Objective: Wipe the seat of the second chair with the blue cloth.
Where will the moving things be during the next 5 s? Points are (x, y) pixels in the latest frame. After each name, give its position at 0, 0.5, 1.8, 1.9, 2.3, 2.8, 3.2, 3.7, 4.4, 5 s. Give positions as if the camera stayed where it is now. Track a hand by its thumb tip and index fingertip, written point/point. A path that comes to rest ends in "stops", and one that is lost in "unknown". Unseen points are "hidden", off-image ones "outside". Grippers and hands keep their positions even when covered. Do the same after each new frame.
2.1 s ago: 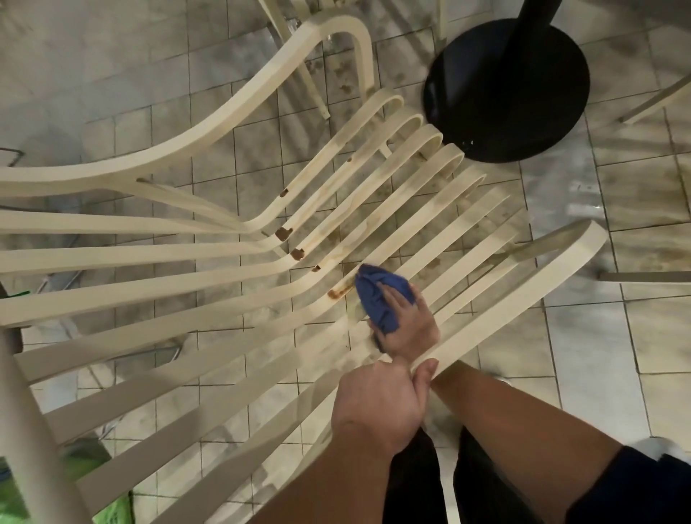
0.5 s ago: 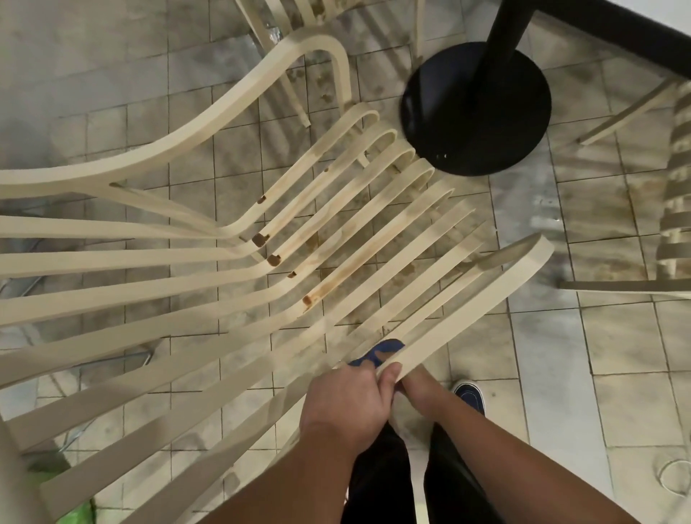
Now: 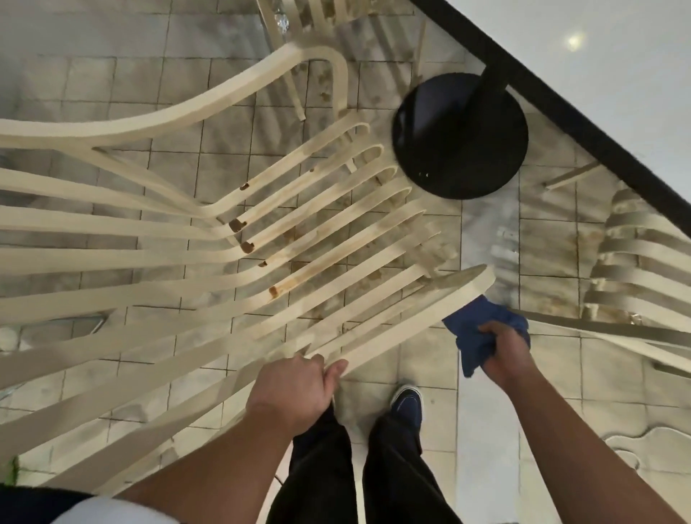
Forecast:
blue cloth: (480, 328) (466, 214) (387, 230) (377, 237) (330, 266) (357, 248) (342, 260) (310, 277) (346, 256) (322, 269)
left hand: (344, 361)/(322, 368) (347, 355)/(323, 373) (331, 333)/(306, 376) (330, 333)/(305, 375) (330, 335)/(306, 374) (328, 334)/(308, 375) (326, 334)/(306, 373) (327, 337)/(305, 372) stops
right hand: (478, 330)/(477, 327) (466, 201)/(468, 214) (368, 264)/(361, 229) (359, 270)/(351, 234) (312, 300)/(305, 272) (354, 283)/(336, 256) (333, 297)/(318, 271) (304, 307)/(287, 287) (347, 289)/(325, 272) (331, 290)/(312, 272)

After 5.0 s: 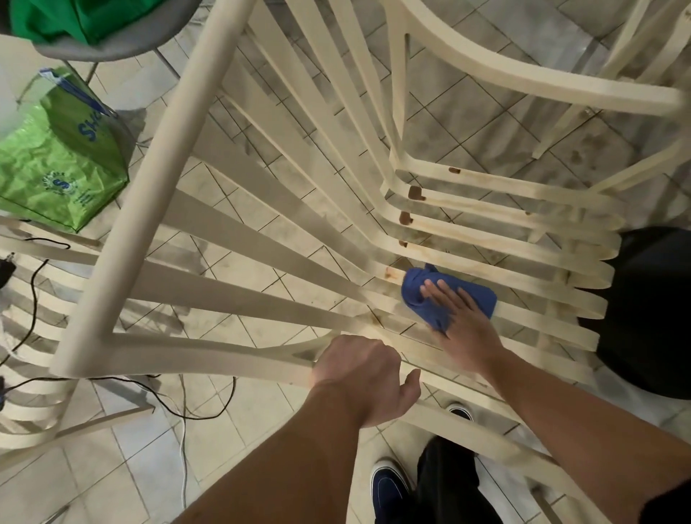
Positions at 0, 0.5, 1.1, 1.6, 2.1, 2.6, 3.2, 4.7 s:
blue cloth: (446, 298) (475, 309) (423, 290) (524, 324) (407, 286) (445, 300) (491, 315) (519, 321)
right hand: (436, 322)/(434, 291) (449, 332)/(448, 296) (406, 313)/(404, 282) (495, 341)/(497, 304) (381, 300)/(389, 266) (431, 326)/(427, 290) (469, 341)/(465, 307) (491, 338)/(495, 312)

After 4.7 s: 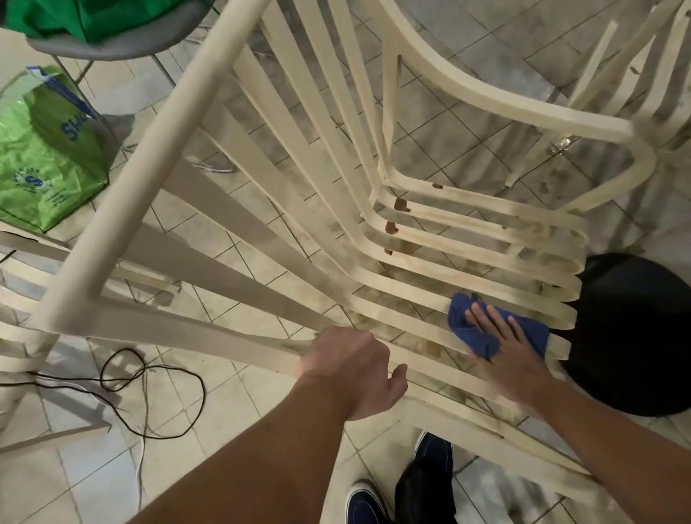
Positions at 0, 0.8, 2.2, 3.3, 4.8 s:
blue cloth: (497, 327) (396, 294) (537, 307) (420, 266) (442, 277)
right hand: (471, 343)/(474, 321) (377, 302)/(377, 278) (485, 316)/(507, 294) (397, 277)/(408, 252) (420, 295)/(424, 268)

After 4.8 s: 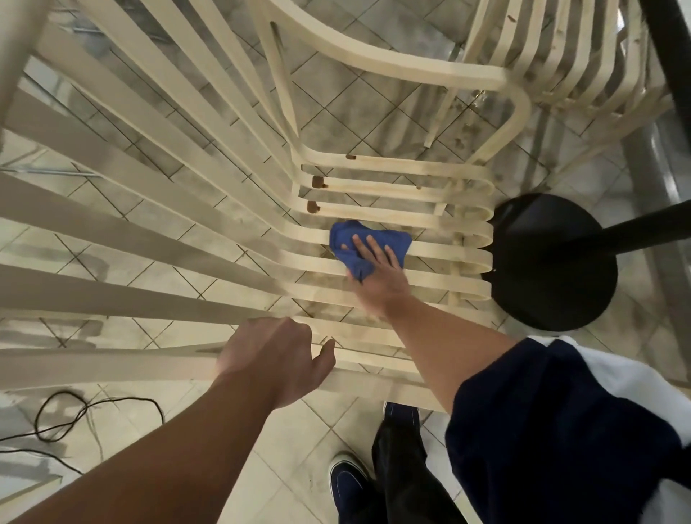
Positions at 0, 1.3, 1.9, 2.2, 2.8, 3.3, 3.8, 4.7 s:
blue cloth: (368, 246) (481, 230) (436, 230) (377, 223) (348, 211) (447, 227) (375, 221) (374, 218)
right hand: (350, 268)/(350, 241) (461, 236)/(487, 225) (389, 244)/(408, 219) (338, 240)/(353, 216) (326, 231)/(333, 208) (420, 246)/(432, 222) (346, 231)/(353, 208) (358, 237)/(361, 210)

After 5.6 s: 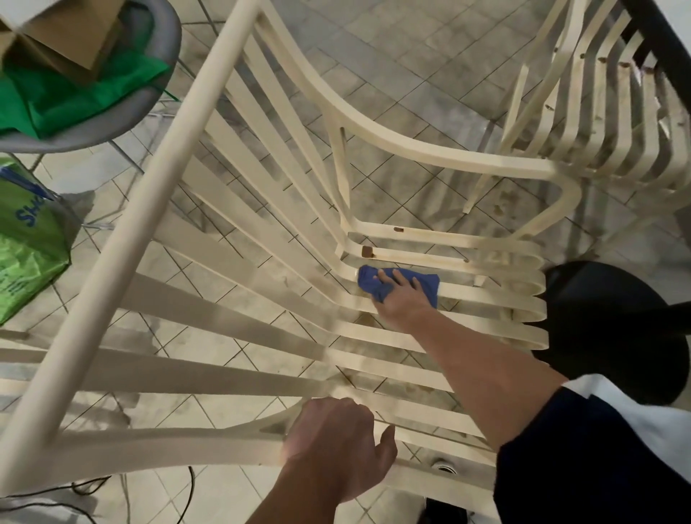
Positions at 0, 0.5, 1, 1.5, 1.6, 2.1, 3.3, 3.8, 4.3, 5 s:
blue cloth: (397, 285) (379, 283) (399, 307) (463, 321) (461, 323) (461, 326) (499, 315) (517, 277) (464, 270) (594, 385)
left hand: (396, 429)/(358, 430) (394, 430)/(356, 432) (394, 430)/(355, 429) (394, 427)/(355, 429) (393, 426)/(354, 426) (404, 403)/(372, 411) (397, 347)/(379, 308) stops
right hand: (375, 295)/(376, 277) (361, 298)/(363, 276) (393, 344)/(387, 321) (463, 339)/(465, 342) (452, 340)/(454, 338) (451, 343)/(444, 337) (528, 294)/(514, 308) (484, 288)/(505, 262) (437, 284)/(438, 255) (599, 365)/(595, 380)

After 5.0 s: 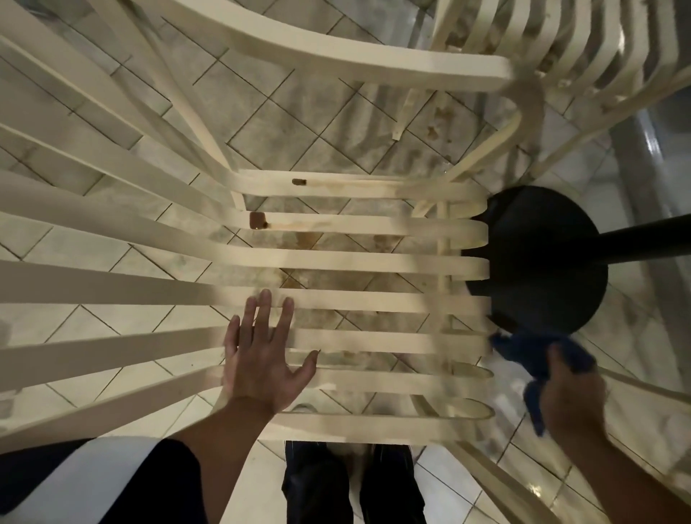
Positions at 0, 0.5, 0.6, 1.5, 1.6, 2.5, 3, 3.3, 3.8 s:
blue cloth: (542, 362) (475, 248) (458, 253) (321, 235) (348, 234) (309, 242) (412, 245) (348, 243) (368, 242)
right hand: (549, 341)/(541, 353) (437, 257)/(453, 230) (416, 259)/(428, 226) (278, 251)/(285, 212) (301, 247)/(308, 209) (264, 253)/(273, 213) (369, 253)/(381, 214) (289, 249)/(310, 210) (327, 252)/(337, 211)

